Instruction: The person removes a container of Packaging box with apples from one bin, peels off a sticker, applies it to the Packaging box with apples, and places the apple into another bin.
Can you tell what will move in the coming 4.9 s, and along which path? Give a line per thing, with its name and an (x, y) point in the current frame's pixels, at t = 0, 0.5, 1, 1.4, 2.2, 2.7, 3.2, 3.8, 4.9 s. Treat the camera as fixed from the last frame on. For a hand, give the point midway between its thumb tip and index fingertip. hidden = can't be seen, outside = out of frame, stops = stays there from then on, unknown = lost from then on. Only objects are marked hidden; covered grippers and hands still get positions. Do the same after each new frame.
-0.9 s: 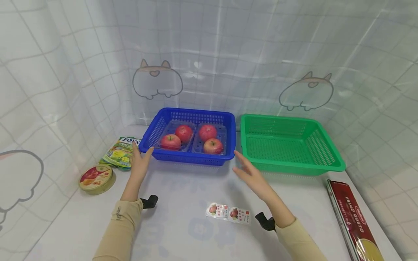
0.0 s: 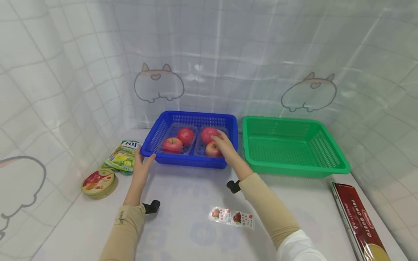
clear plastic box of two apples: (211, 142) (210, 141) (211, 141) (210, 141) (210, 133) (209, 131) (207, 133) (212, 136) (220, 151)
right hand: (209, 133) (212, 135) (215, 139) (214, 141) (216, 133) (216, 131) (216, 135) (217, 143) (246, 136)

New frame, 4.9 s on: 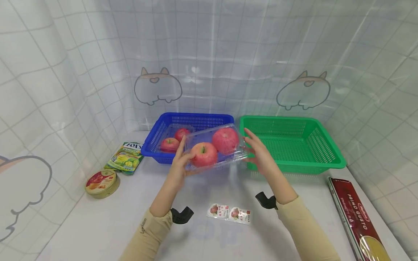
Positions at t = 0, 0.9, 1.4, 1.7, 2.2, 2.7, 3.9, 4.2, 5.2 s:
clear plastic box of two apples: (215, 148) (232, 179) (233, 188) (232, 186) stops
fruit label sticker: (240, 215) (240, 215) (240, 215) (240, 215) (240, 215) (240, 215) (240, 215) (240, 221) (235, 222)
sticker backing strip with label: (229, 213) (229, 213) (229, 213) (229, 213) (229, 213) (229, 213) (229, 213) (229, 219) (224, 223)
left hand: (183, 145) (201, 169) (205, 179) (205, 177) (204, 176) (201, 177) (188, 185) (195, 188) (218, 221)
right hand: (240, 133) (255, 176) (254, 186) (251, 184) (249, 184) (252, 185) (246, 220) (245, 224) (240, 220)

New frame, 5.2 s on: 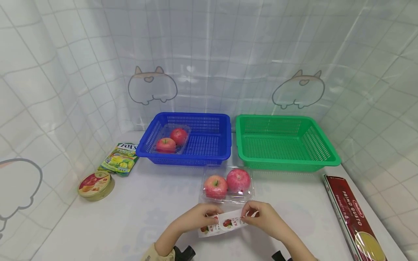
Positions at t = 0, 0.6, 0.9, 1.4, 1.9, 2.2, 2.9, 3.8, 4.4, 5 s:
fruit label sticker: (233, 222) (237, 190) (237, 180) (231, 174) (230, 178) stops
left hand: (216, 222) (214, 223) (213, 220) (219, 179) (220, 175) (220, 177) (221, 179) (221, 179) (211, 174) (204, 173)
right hand: (237, 220) (240, 193) (240, 180) (232, 176) (230, 186) (230, 188) (230, 187) (229, 182) (234, 179) (244, 176)

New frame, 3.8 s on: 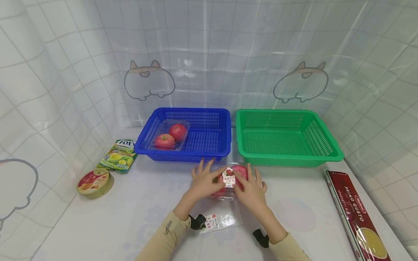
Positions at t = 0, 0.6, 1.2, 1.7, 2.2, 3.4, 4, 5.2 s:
clear plastic box of two apples: (228, 181) (228, 181) (227, 181) (229, 184) (233, 188) (243, 197) (239, 171) (253, 149)
fruit label sticker: (229, 178) (229, 177) (229, 178) (231, 181) (237, 183) (247, 188) (241, 163) (256, 140)
left hand: (220, 176) (211, 172) (203, 170) (205, 174) (203, 175) (216, 184) (211, 166) (222, 147)
right hand: (229, 179) (234, 176) (244, 173) (246, 174) (253, 173) (244, 165) (261, 153) (268, 153)

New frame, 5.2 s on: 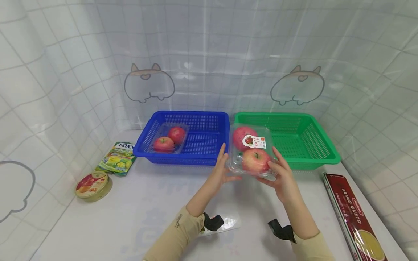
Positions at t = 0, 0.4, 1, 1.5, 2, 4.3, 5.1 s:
clear plastic box of two apples: (251, 151) (265, 143) (280, 134) (292, 131) (296, 135) hidden (291, 140)
fruit label sticker: (254, 142) (269, 134) (285, 126) (296, 122) (299, 127) hidden (295, 134)
left hand: (221, 149) (227, 152) (235, 155) (235, 156) (235, 157) (235, 158) (230, 158)
right hand: (267, 155) (281, 145) (297, 136) (307, 130) (310, 133) unknown

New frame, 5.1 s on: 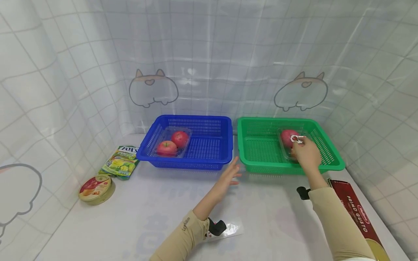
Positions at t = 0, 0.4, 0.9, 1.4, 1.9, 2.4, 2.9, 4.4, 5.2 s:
left hand: (232, 163) (231, 163) (227, 162) (221, 163) (208, 168) (186, 167) (167, 167) (146, 161) (148, 161)
right hand: (294, 140) (278, 142) (264, 147) (253, 150) (233, 153) (214, 152) (199, 152) (176, 144) (180, 146)

